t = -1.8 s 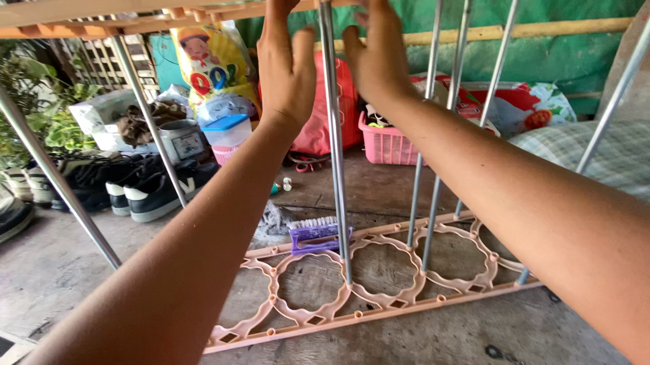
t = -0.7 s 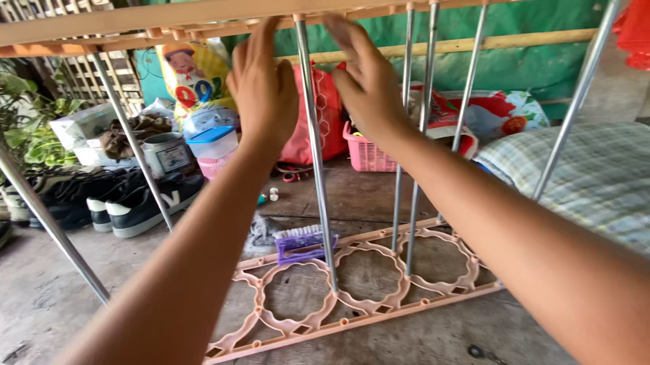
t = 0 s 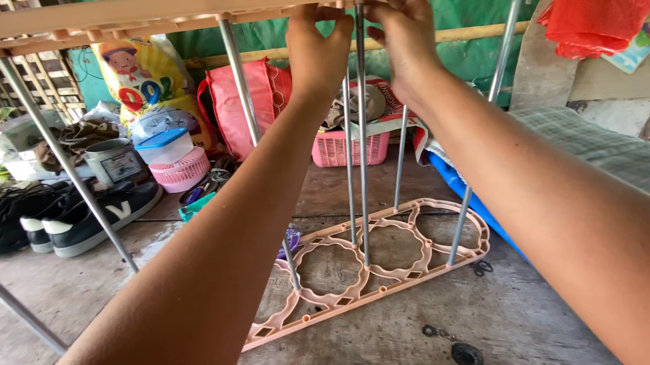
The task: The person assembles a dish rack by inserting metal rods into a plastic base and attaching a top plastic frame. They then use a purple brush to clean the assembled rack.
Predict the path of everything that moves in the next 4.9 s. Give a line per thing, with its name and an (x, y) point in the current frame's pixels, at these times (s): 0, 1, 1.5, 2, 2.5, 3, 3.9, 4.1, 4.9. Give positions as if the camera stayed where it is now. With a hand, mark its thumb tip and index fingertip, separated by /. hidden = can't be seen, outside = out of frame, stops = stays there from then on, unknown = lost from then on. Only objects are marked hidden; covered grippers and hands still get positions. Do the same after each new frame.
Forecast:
peach plastic rack with metal rods: (274, 167) (272, 170) (267, 169) (281, 178) (282, 184) (270, 189) (278, 168) (275, 169) (259, 172)
left hand: (342, 19)/outside (310, 30)/outside (313, 31)/(322, 1) (328, 94)/(311, 76) (328, 149)/(322, 129) (491, 10)/(448, 22) outside outside/(452, 1) (395, 8)/(389, 17)
right hand: (369, 13)/(367, 5) (369, 18)/(364, 2) (368, 21)/(362, 4) (464, 89)/(473, 80) (450, 151)/(438, 157) outside outside/(492, 12) outside/(484, 25) (447, 2)/(441, 7)

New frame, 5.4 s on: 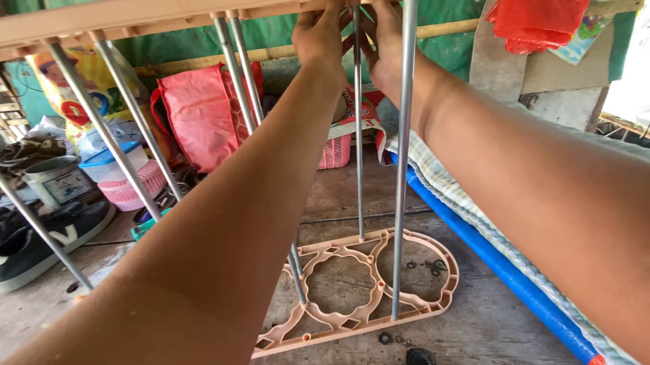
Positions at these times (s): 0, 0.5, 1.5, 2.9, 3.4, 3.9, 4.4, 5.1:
peach plastic rack with metal rods: (208, 182) (207, 184) (230, 192) (210, 188) (204, 173) (211, 179) stops
left hand: outside (340, 5)/outside (403, 142)/(400, 158) (282, 190)/(273, 170) (263, 184)/(270, 182) (280, 172)/(285, 170) (274, 174)/(277, 163) (168, 187)/(187, 187)
right hand: outside/(359, 2) (368, 2)/(368, 7) (386, 212)/(375, 219) (252, 145)/(258, 159) (274, 142)/(265, 164) (252, 102)/(256, 121) (253, 104)/(255, 122) (183, 136)/(187, 141)

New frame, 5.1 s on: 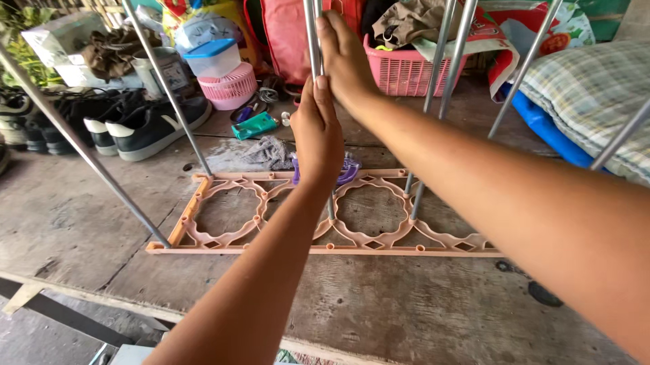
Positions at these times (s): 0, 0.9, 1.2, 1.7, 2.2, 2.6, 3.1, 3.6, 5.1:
peach plastic rack with metal rods: (320, 86) (326, 79) (344, 93) (337, 113) (321, 127) (314, 126) (344, 119) (327, 124) (381, 93)
left hand: (322, 77)/(332, 85) (328, 75)/(333, 74) (331, 148)/(329, 138) outside/(35, 93) (13, 94)/(62, 96) (16, 93)/(46, 91) (188, 112)/(166, 111) (189, 106)/(195, 111) (364, 199)/(363, 208)
right hand: (321, 26)/(316, 36) (331, 35)/(317, 56) (342, 65)/(330, 56) (98, 179)/(90, 160) (124, 207)/(115, 195) (141, 193)/(140, 194) (147, 37)/(147, 44) (162, 45)/(173, 67) (448, 278)/(432, 280)

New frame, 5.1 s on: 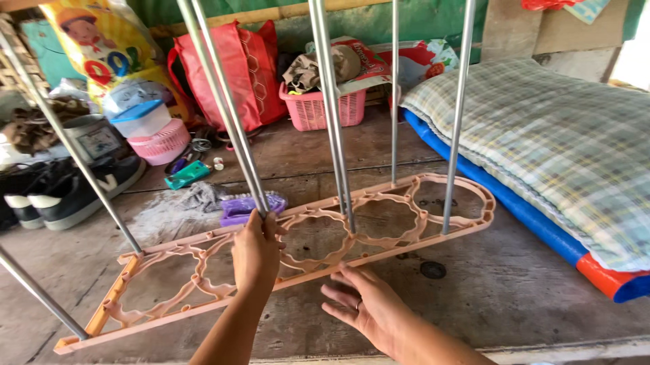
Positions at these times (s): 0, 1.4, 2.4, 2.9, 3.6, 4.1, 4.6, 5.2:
peach plastic rack with metal rods: (269, 132) (295, 75) (359, 53) (380, 65) (369, 63) (352, 71) stops
purple scrub brush: (252, 209) (252, 209) (252, 209) (252, 209) (256, 231) (166, 248) (183, 243) (176, 233)
left hand: (271, 216)/(275, 223) (343, 109)/(351, 112) (314, 231)/(303, 239) (312, 248)/(304, 251) (242, 248)/(229, 235) (196, 221)/(199, 220) (238, 230)/(237, 243) (200, 246)/(195, 231)
right hand: (345, 268)/(338, 273) (475, 27)/(466, 14) (586, 76)/(568, 92) (600, 103)/(577, 123) (562, 106)/(542, 127) (516, 141)/(514, 139) (500, 198)/(488, 198) (498, 197)/(483, 198)

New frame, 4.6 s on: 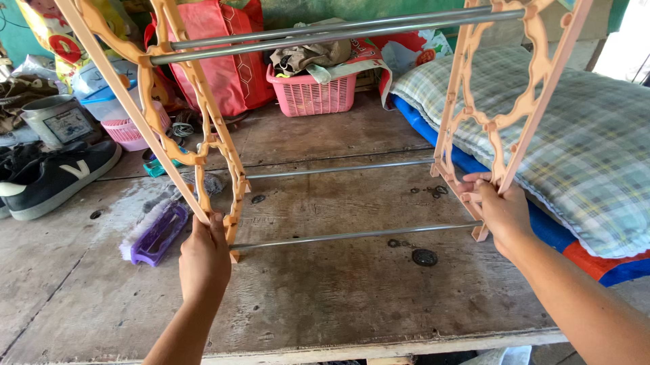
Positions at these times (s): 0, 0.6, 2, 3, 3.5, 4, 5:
purple scrub brush: (157, 233) (150, 222) (430, 185) (414, 155) (447, 177) (448, 178) (440, 183)
left hand: (218, 218)/(217, 232) (177, 236)/(171, 220) (430, 170)/(420, 166) (412, 172)/(432, 164) (450, 201)/(454, 187) (463, 200)/(455, 197) (456, 193)/(444, 195)
right hand: (481, 184)/(470, 184) (479, 183)/(465, 184) (470, 207)/(462, 196) (471, 209)/(461, 193) (467, 209)/(463, 213) (469, 211)/(464, 215) (469, 210)/(460, 209)

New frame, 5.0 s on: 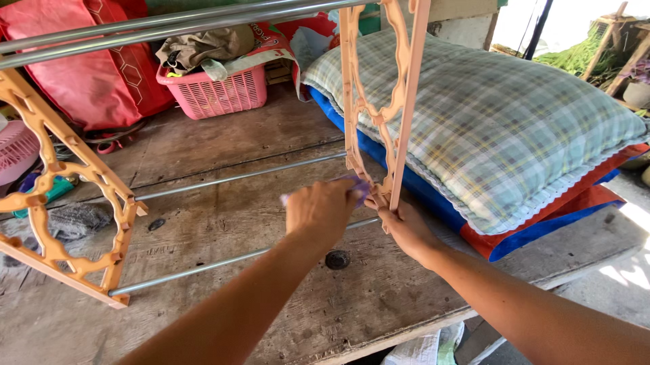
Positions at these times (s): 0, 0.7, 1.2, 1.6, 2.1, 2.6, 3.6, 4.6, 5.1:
peach plastic rack with metal rods: (208, 61) (215, 54) (237, 58) (234, 58) (240, 58) (243, 61) (239, 57) (241, 57) (211, 64)
purple scrub brush: (335, 192) (341, 170) (312, 145) (306, 147) (330, 152) (317, 150) (330, 135) (329, 131) (308, 205)
left hand: (356, 197)/(350, 198) (323, 158)/(327, 161) (304, 144)/(307, 148) (310, 146)/(303, 148) (314, 145)/(307, 150) (309, 146)/(301, 146) (318, 124)/(319, 133) (317, 117)/(318, 124) (281, 211)/(296, 169)
right hand: (379, 209)/(371, 208) (376, 205)/(368, 191) stops

